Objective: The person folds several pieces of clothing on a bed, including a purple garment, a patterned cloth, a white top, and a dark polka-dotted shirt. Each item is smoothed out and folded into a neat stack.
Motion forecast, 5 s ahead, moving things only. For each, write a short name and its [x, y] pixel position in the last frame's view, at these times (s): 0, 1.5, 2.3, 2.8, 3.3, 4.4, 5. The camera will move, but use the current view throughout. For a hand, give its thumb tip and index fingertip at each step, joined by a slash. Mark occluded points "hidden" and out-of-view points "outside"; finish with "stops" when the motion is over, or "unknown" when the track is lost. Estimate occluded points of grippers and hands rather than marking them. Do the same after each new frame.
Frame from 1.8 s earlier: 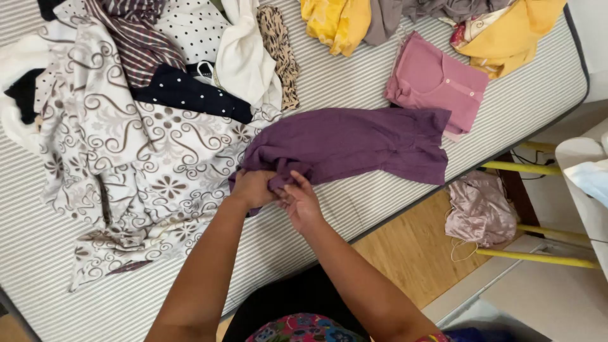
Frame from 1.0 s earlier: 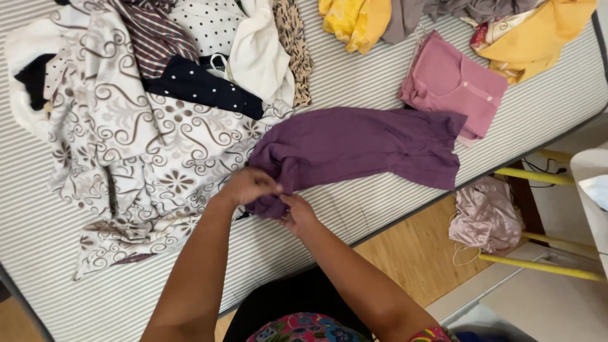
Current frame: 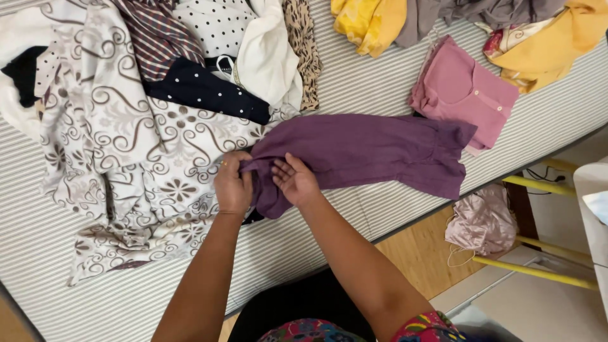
purple garment: [359, 150] [360, 151] [353, 148] [351, 146] [346, 144] [343, 157] [345, 156]
left hand: [241, 168]/[245, 157] [243, 170]/[257, 148] [242, 161]/[236, 150] [238, 171]/[225, 155] [227, 161]/[214, 152] [250, 190]/[239, 181] [247, 187]/[243, 175]
right hand: [288, 156]/[284, 158] [256, 197]/[273, 184] [277, 190]/[275, 192] [256, 186]/[251, 191] [239, 203]/[239, 204] [234, 208]/[231, 205] [253, 170]/[255, 163]

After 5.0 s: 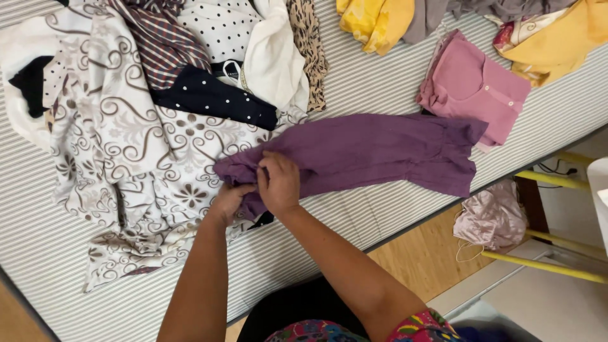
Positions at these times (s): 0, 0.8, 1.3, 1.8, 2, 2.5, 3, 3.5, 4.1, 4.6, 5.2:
purple garment: [353, 152] [337, 168] [379, 161] [367, 169] [368, 170] [374, 174] [380, 171] [382, 173] [372, 171] stops
left hand: [255, 185]/[250, 173] [228, 186]/[230, 162] [428, 221]/[433, 178] [361, 218]/[355, 191] [353, 202]/[345, 174] [371, 182]/[371, 162] [392, 173]/[391, 165] [370, 158]/[360, 157] [359, 173]/[341, 151] [330, 172]/[307, 154] [343, 172]/[340, 167]
right hand: [261, 169]/[263, 161] [214, 222]/[237, 162] [384, 201]/[380, 181] [414, 178]/[401, 167] [404, 181]/[398, 173] [420, 170]/[427, 162] [403, 171]/[403, 164] [411, 148]/[414, 145] [382, 181]/[397, 155] [386, 183]/[404, 155] [356, 177]/[361, 157]

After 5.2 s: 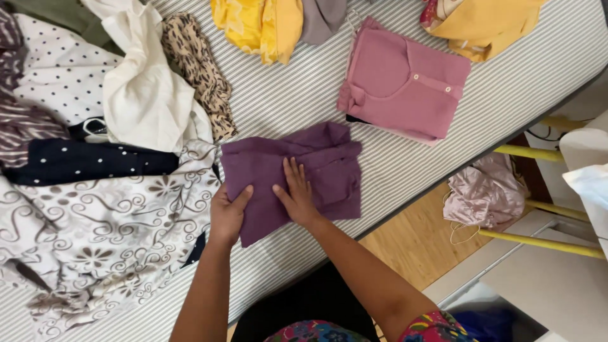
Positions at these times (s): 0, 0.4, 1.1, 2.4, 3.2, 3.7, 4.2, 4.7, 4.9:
purple garment: [290, 179] [270, 199] [273, 200] [271, 179] [272, 181] [276, 196] [270, 219] [269, 243] [279, 234]
left hand: [249, 189]/[249, 181] [271, 221]/[263, 203] [321, 230]/[296, 196] [266, 193]/[263, 165] [258, 169]/[233, 152] [273, 204]/[261, 186] [282, 212]/[263, 191] [265, 257]/[244, 221] [272, 249]/[254, 215]
right hand: [274, 187]/[286, 161] [270, 193]/[259, 195] [309, 175]/[291, 167] [279, 202]/[287, 174] [264, 213]/[269, 179] [276, 217]/[271, 182] [302, 231]/[322, 215] [347, 239]/[327, 223] [340, 226]/[341, 220]

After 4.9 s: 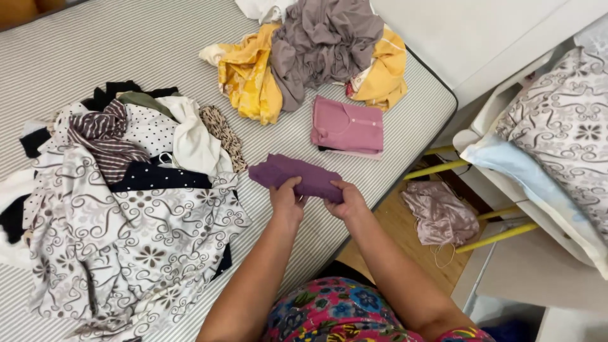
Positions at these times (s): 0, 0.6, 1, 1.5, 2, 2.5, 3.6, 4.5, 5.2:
purple garment: [299, 178] [333, 152] [350, 116] [340, 129] [337, 124] [333, 129] [336, 116] stops
left hand: [299, 179]/[283, 172] [292, 141]/[310, 140] [333, 130]/[323, 119] [325, 136]/[305, 135] [340, 142]/[336, 127] [336, 143]/[331, 130] [328, 144]/[321, 134] [281, 170]/[278, 156] [223, 170]/[219, 159]
right hand: [333, 181]/[332, 181] [359, 168]/[365, 145] [372, 131]/[379, 106] [357, 150]/[366, 134] [341, 142]/[343, 128] [337, 146]/[339, 133] [325, 149]/[324, 134] [281, 175]/[281, 155] [228, 176]/[226, 157]

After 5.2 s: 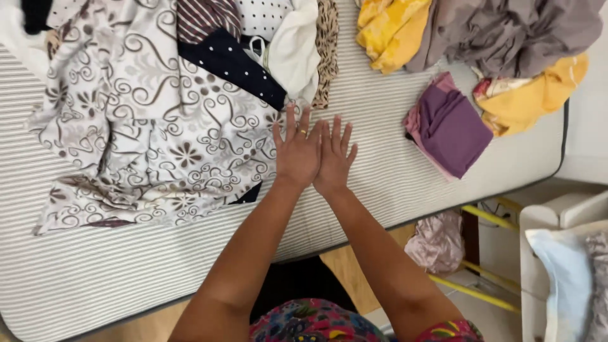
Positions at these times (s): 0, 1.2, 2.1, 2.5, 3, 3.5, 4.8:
white cloth with brown swirl pattern: [185, 152] [185, 171] [262, 272] [247, 271] [413, 283] outside [349, 194]
left hand: [319, 141]/[320, 121] [266, 176]/[269, 166] [333, 313]/[332, 304] [314, 265]/[312, 259] [424, 185]/[430, 171] outside [309, 272]/[318, 262]
right hand: [315, 146]/[326, 121] [275, 180]/[277, 176] [351, 317]/[346, 311] [380, 325]/[379, 316] [483, 319]/[487, 308] outside [325, 283]/[325, 272]

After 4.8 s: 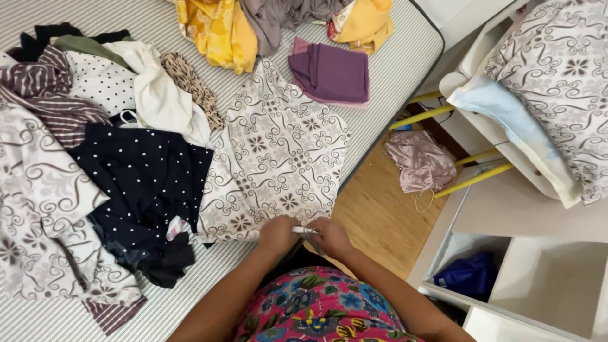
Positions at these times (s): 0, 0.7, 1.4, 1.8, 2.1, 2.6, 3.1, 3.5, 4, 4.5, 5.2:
white cloth with brown swirl pattern: [277, 161] [273, 157] [275, 157] [277, 156] [282, 162] [290, 158] [291, 164] [304, 175] [297, 181] [281, 166] [277, 166]
left hand: [296, 236]/[298, 225] [308, 212]/[309, 201] [317, 204]/[314, 201] [329, 190]/[326, 188] [343, 214]/[331, 197] [320, 199]/[318, 192] [339, 215]/[331, 205] [350, 246]/[344, 239] [347, 248]/[343, 244] [326, 227]/[316, 175] [325, 180]/[337, 168]
right hand: [312, 235]/[308, 227] [320, 210]/[316, 208] [321, 210]/[320, 202] [334, 198]/[329, 194] [331, 205]/[323, 200] [327, 204]/[329, 199] [355, 168]/[345, 164] [378, 162]/[356, 156] [360, 179]/[355, 170] [330, 176]/[315, 172] [329, 184]/[328, 167]

